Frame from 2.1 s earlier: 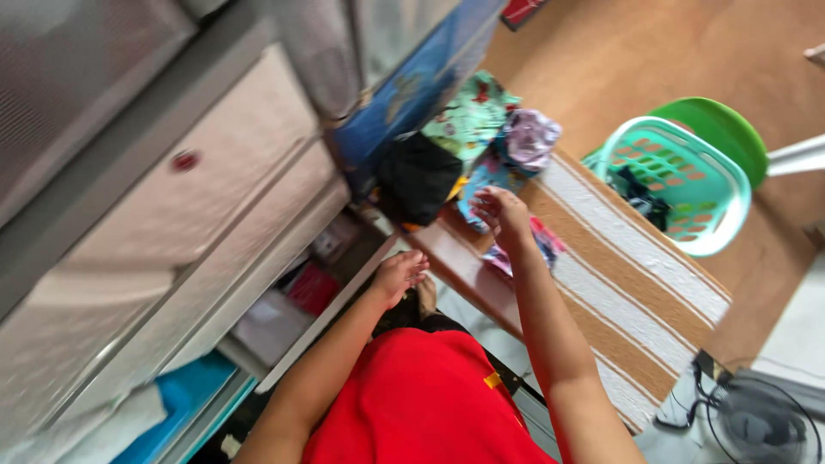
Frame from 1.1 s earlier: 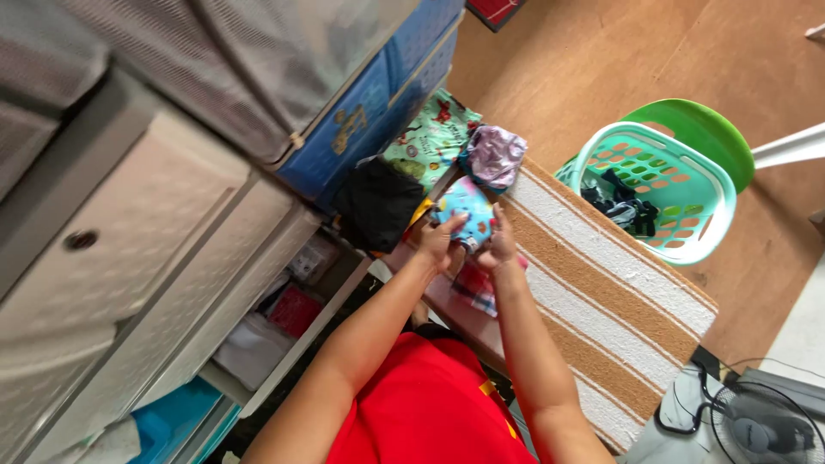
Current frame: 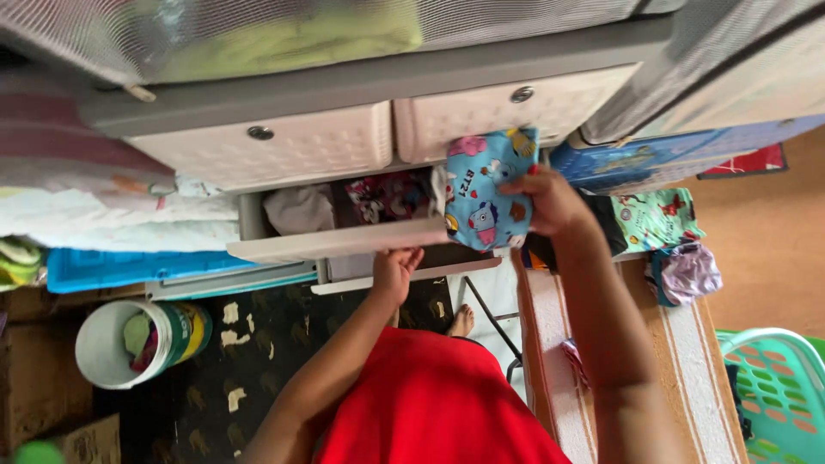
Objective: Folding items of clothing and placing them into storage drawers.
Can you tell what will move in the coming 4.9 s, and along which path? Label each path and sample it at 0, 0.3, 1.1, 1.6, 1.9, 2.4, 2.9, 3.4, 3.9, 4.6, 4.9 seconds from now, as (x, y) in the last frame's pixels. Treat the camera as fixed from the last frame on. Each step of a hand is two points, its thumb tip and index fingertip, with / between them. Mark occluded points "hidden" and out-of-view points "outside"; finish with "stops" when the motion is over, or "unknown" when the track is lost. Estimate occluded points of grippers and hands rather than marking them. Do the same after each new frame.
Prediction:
light blue cartoon-print garment: (489, 188) (397, 210) (354, 195) hidden hidden hidden hidden hidden hidden hidden hidden
black and yellow folded clothes stack: (601, 226) (601, 226) (601, 226) (601, 226) (601, 226) (570, 266) (563, 254) (560, 256) (502, 264) (464, 282) (456, 283)
wide white plastic drawer: (367, 232) (383, 248) (382, 230) (415, 179) (441, 188) stops
wide white plastic drawer: (425, 269) (425, 269) (425, 269) (425, 269) (425, 269) (425, 269) (408, 288) (405, 247) (404, 227) stops
left hand: (407, 252)/(402, 240) (400, 267)/(397, 254) (395, 249)/(397, 253) (415, 176)/(423, 191) (480, 222)/(476, 226) (581, 262)/(549, 247) (445, 282)/(434, 293) (424, 241)/(430, 242) (459, 208)/(487, 232) (402, 248)/(404, 245) (394, 248)/(390, 243)
right hand: (508, 185)/(490, 168) (401, 192)/(399, 183) (390, 211)/(397, 211) (538, 288)/(534, 283) (600, 341)/(595, 336) (603, 303)/(584, 315) (594, 266)/(587, 268) (580, 267)/(574, 259) (527, 278)/(517, 266) (478, 290)/(470, 282) (468, 289)/(463, 281)

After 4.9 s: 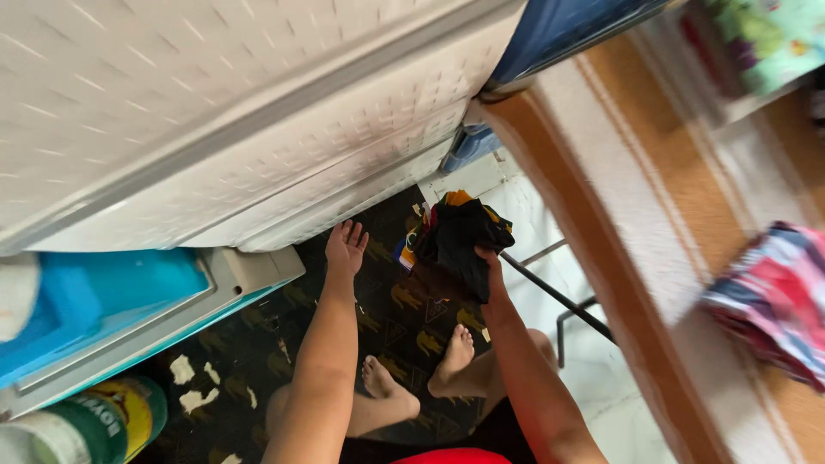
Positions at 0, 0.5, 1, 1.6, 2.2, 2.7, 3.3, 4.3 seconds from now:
black and yellow folded clothes stack: (456, 244) (451, 229) (460, 192) (341, 225) (323, 244) (320, 244) hidden hidden
red plaid folded garment: (777, 303) (777, 303) (777, 303) (777, 303) (777, 303) (777, 303) (777, 303) (517, 175)
wide white plastic drawer: (355, 202) (351, 202) (352, 238) (402, 237) (398, 238) (380, 244) stops
left hand: (344, 229)/(339, 223) (346, 211)/(337, 203) (372, 249)/(355, 235) (382, 254)/(376, 249) (369, 257)/(379, 255) (323, 268)/(312, 239) (440, 186)/(431, 171) (487, 171)/(513, 125)
right hand: (478, 248)/(464, 237) (467, 235)/(454, 221) (455, 194)/(439, 187) (343, 215)/(328, 191) (312, 228)/(297, 222) (341, 255)/(339, 252) (356, 224)/(350, 208) (495, 169)/(478, 160)

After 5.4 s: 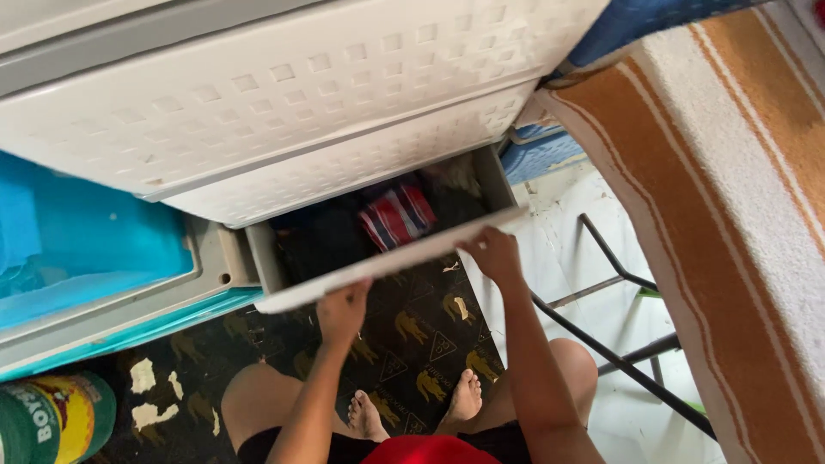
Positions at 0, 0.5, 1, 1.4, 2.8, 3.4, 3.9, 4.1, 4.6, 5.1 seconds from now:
mint green superhero-print folded clothes: outside outside outside outside (815, 250) (499, 269) (476, 256) (482, 250) (424, 233) (382, 245)
wide white plastic drawer: (389, 255) (378, 185) (446, 204) stops
wide white plastic drawer: hidden (415, 214) (415, 214) (415, 214) (415, 214) (415, 214) (429, 218) (428, 223) (439, 258) (437, 252)
left hand: (369, 282)/(363, 284) (340, 193)/(335, 199) (430, 195)/(424, 192) (749, 32)/(746, 47) (603, 258)/(607, 240) (384, 263)/(382, 254) (389, 236)/(379, 227) (401, 239)/(393, 229) (427, 286)/(414, 281) (429, 284)/(429, 279)
right hand: (456, 246)/(479, 246) (425, 175)/(436, 163) (509, 53)/(512, 24) outside (726, 256)/(655, 231) (508, 272)/(495, 258) (484, 258)/(476, 250) (491, 254)/(481, 245) (433, 227)/(429, 223) (380, 244)/(370, 251)

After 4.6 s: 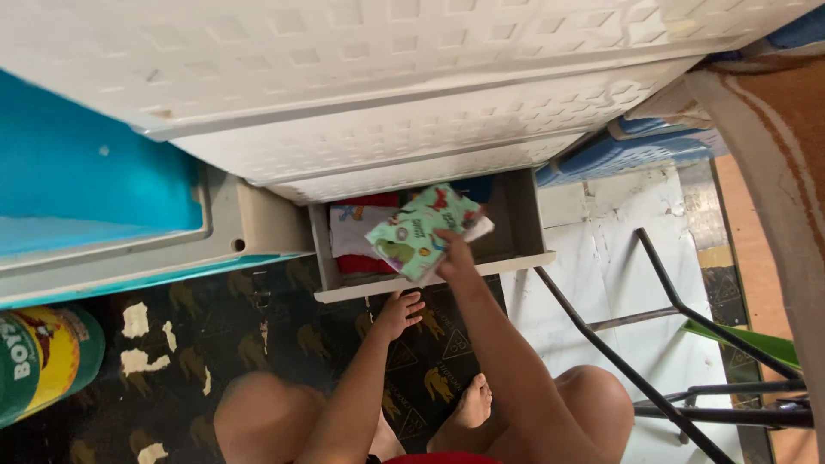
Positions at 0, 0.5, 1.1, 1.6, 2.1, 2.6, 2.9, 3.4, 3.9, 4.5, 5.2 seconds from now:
mint green superhero-print folded clothes: (425, 232) (376, 235) hidden hidden hidden hidden hidden hidden hidden hidden hidden
wide white plastic drawer: (434, 268) (435, 258) (418, 212) (398, 230) stops
left hand: (418, 292)/(405, 282) (421, 289)/(423, 283) (407, 220)/(399, 215) (525, 234)/(535, 223) unknown
right hand: (439, 226)/(435, 220) (375, 232)/(362, 238) (461, 237)/(446, 227) (647, 310)/(600, 266) unknown

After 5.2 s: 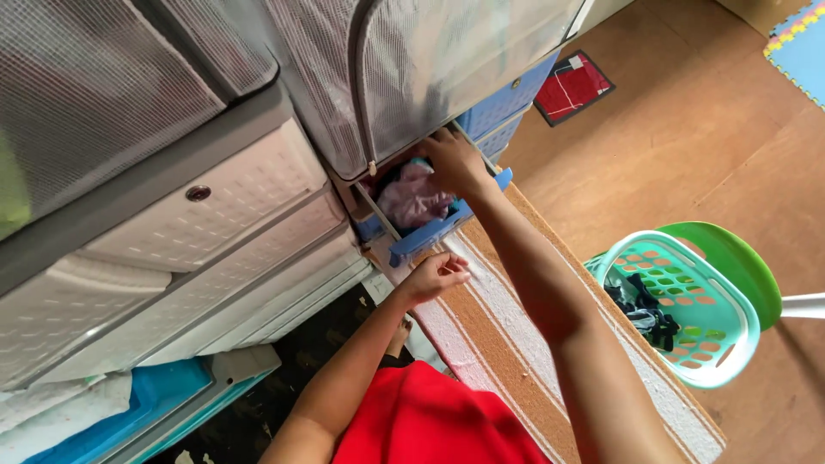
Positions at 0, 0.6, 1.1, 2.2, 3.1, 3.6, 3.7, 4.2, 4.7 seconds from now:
printed briefs with black trim: hidden hidden hidden hidden (685, 355) (663, 353) (674, 356) (692, 400) (610, 384)
small blue drawer with sticker: (445, 222) (410, 189) (390, 173) stops
left hand: (468, 276)/(468, 267) (428, 227)/(422, 196) (419, 215)/(418, 195) (604, 391)/(622, 372) (613, 405)/(637, 375) (626, 403)/(659, 390) (621, 401)/(653, 386) (676, 417)/(692, 386) (626, 378)/(624, 377)
right hand: (431, 177)/(416, 148) (445, 193)/(445, 185) (470, 258)/(469, 253) outside (703, 365)/(703, 363) (663, 349)/(665, 349) (690, 348)/(689, 350) (720, 406)/(711, 391) (640, 415)/(647, 403)

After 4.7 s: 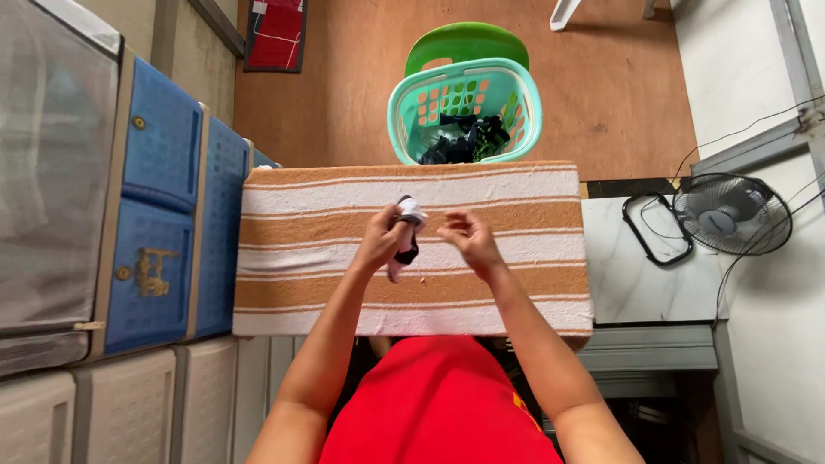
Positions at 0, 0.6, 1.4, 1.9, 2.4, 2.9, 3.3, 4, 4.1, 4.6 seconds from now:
printed briefs with black trim: (406, 235) (389, 251) (397, 231) (385, 230) (391, 254) (397, 242) (400, 233) (414, 258) stops
left hand: (407, 220)/(408, 221) (392, 269)/(399, 233) (389, 228)/(389, 186) (346, 221)/(346, 216) (372, 266)/(360, 256) (369, 260)/(363, 258) (354, 250)/(348, 247) (401, 261)/(400, 261) (420, 266)/(426, 259) (423, 285)/(427, 253)
right hand: (440, 232)/(444, 216) (405, 237)/(414, 230) (419, 249)/(426, 234) (427, 221)/(411, 223) (423, 308)/(442, 296) (437, 272)/(442, 269) (451, 260)/(455, 255) (444, 275)/(443, 273) (428, 281)/(430, 272) (427, 295)/(440, 296)

